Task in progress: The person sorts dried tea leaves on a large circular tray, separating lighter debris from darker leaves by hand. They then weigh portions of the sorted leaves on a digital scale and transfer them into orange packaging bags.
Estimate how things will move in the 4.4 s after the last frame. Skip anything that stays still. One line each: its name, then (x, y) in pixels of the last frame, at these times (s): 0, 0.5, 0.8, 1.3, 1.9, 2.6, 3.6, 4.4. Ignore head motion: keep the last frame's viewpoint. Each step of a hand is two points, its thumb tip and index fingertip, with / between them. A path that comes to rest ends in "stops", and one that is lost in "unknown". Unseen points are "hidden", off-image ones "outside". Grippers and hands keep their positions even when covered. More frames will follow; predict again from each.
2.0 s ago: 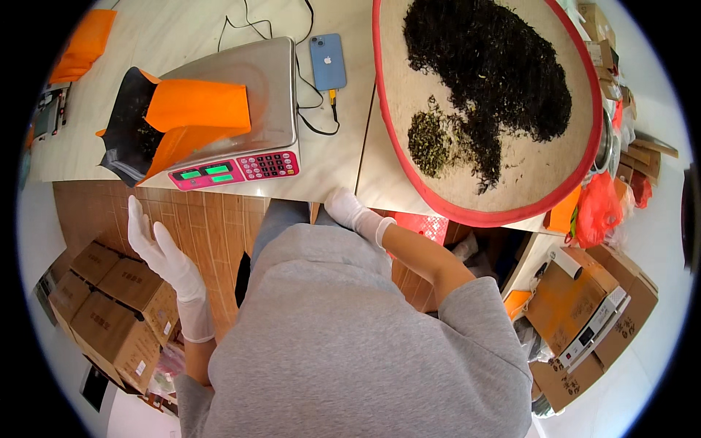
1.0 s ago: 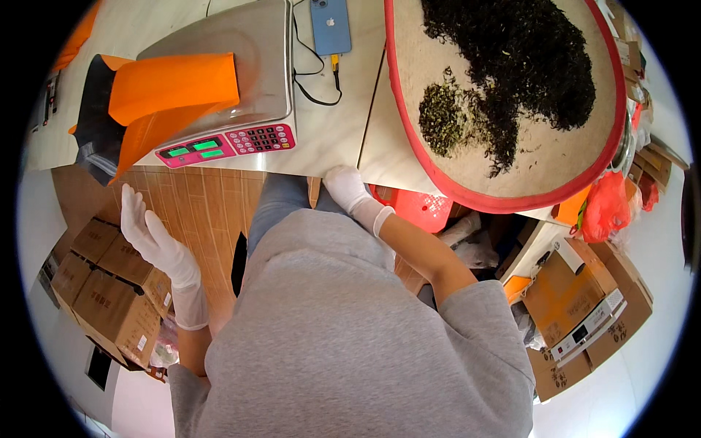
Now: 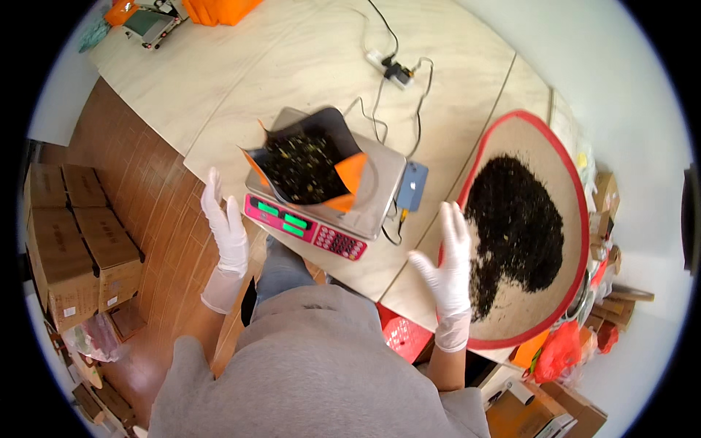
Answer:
orange packaging bag: (309, 164) (287, 137) (266, 23) outside stops
left hand: (231, 200)/(213, 173) (205, 144)/(195, 130) (206, 109)/(198, 97) (209, 112)/(201, 102) (198, 107)/(193, 99) (333, 225)/(343, 205) (441, 286)/(455, 289) (482, 285)/(488, 277)
right hand: (413, 254)/(446, 206) (311, 132)/(317, 115) outside outside (163, 134)/(172, 139) outside (361, 368)/(356, 369) (517, 340)/(530, 347)

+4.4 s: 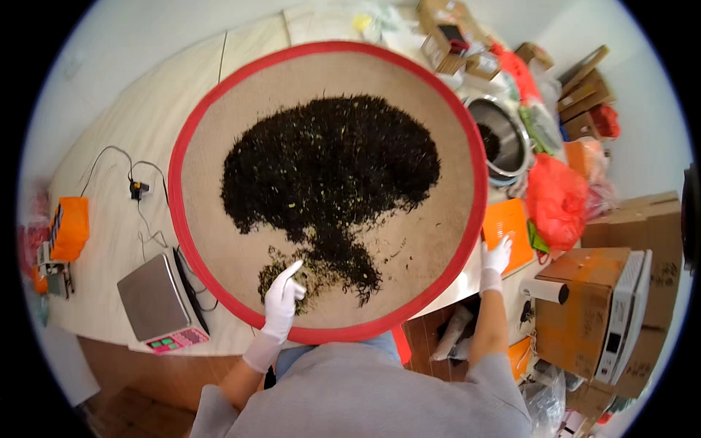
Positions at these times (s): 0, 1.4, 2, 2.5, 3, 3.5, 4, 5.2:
orange packaging bag: (507, 231) (276, 328) (293, 319) (392, 345) (374, 389) (367, 396) (359, 363) (211, 272)
left hand: (291, 282)/(296, 265) (257, 338)/(265, 324) (333, 373)/(321, 359) (379, 390)/(371, 383) (350, 358)/(347, 323) (350, 376)/(368, 348) (292, 334)/(279, 291) (156, 289)/(158, 266)
right hand: (484, 244)/(509, 235) (341, 337)/(318, 326) (326, 356)/(322, 340) (377, 353)/(380, 336) (329, 357)/(325, 339) (323, 343)/(319, 325) (365, 351)/(364, 330) (327, 246)/(330, 225)

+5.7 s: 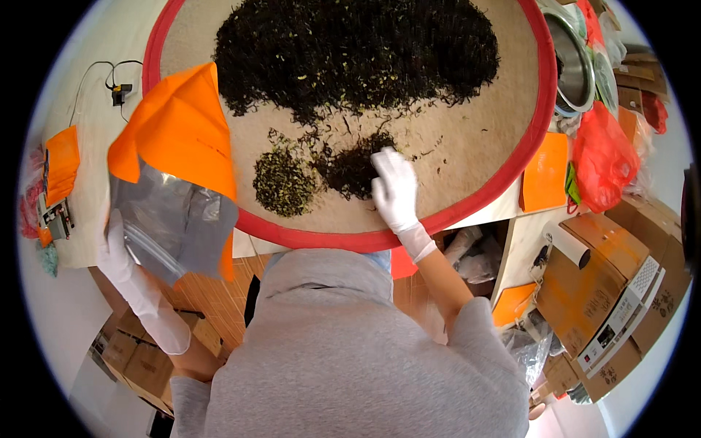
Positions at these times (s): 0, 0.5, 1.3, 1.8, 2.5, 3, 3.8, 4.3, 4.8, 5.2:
orange packaging bag: (175, 170) (170, 176) (192, 190) (236, 172) (289, 180) (283, 177) (190, 180) (182, 214) (175, 201) (179, 230)
handful of dark tea leaves: (354, 170) (336, 165) (338, 168) (379, 160) (282, 176) hidden hidden hidden hidden hidden
left hand: (113, 218)/(109, 197) (111, 225)/(103, 207) (126, 217)/(121, 198) (171, 163)/(178, 133) (243, 147)/(251, 136) (239, 156)/(247, 135) (126, 209)/(130, 196) (125, 246)/(126, 231) (118, 240)/(122, 226) (129, 279)/(127, 264)
right hand: (379, 180)/(377, 158) (349, 167)/(352, 139) (330, 185)/(322, 155) (387, 142)/(375, 136) (276, 197)/(271, 148) (309, 199)/(284, 172) (359, 153)/(370, 121) (310, 166)/(291, 154) (333, 156)/(319, 131) (274, 126)/(252, 117)

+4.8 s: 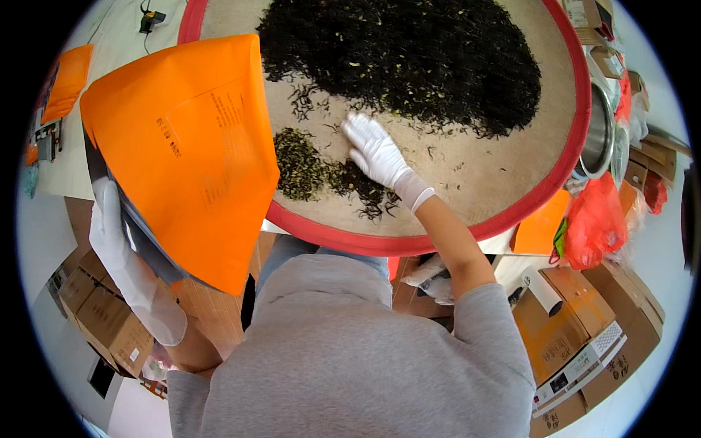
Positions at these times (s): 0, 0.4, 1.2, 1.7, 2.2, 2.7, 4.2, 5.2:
orange packaging bag: (184, 159) (179, 191) (188, 184) (194, 178) (200, 168) (201, 166) (186, 127) (164, 185)
left hand: (111, 189)/(117, 173) (112, 234)/(112, 216) (105, 224)/(107, 208) (117, 222)/(115, 202) (116, 205)/(116, 183) (121, 206)/(121, 186) (98, 169)/(113, 139) (99, 233)/(106, 215)
right hand: (354, 152)/(347, 124) (302, 106)/(282, 89) (355, 171)/(353, 158) (367, 176)/(361, 169) (381, 186)/(355, 174) (383, 195)/(384, 172) (609, 157)/(616, 165) (417, 159)/(420, 136)

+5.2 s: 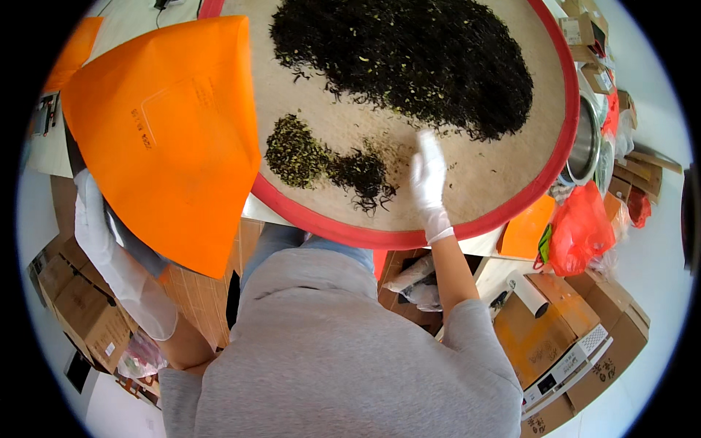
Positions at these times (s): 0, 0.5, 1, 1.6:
orange packaging bag: (166, 142) (188, 126) (198, 130) (285, 120)
handful of dark tea leaves: (363, 176) (354, 175) (336, 163) (399, 181)
left hand: (90, 181)/(100, 164) (103, 155)/(115, 135) (113, 146)/(119, 129) (250, 92)/(243, 105)
right hand: (415, 156)/(420, 134) (343, 210)/(349, 161) (324, 171)/(323, 153) (424, 135)/(397, 124)

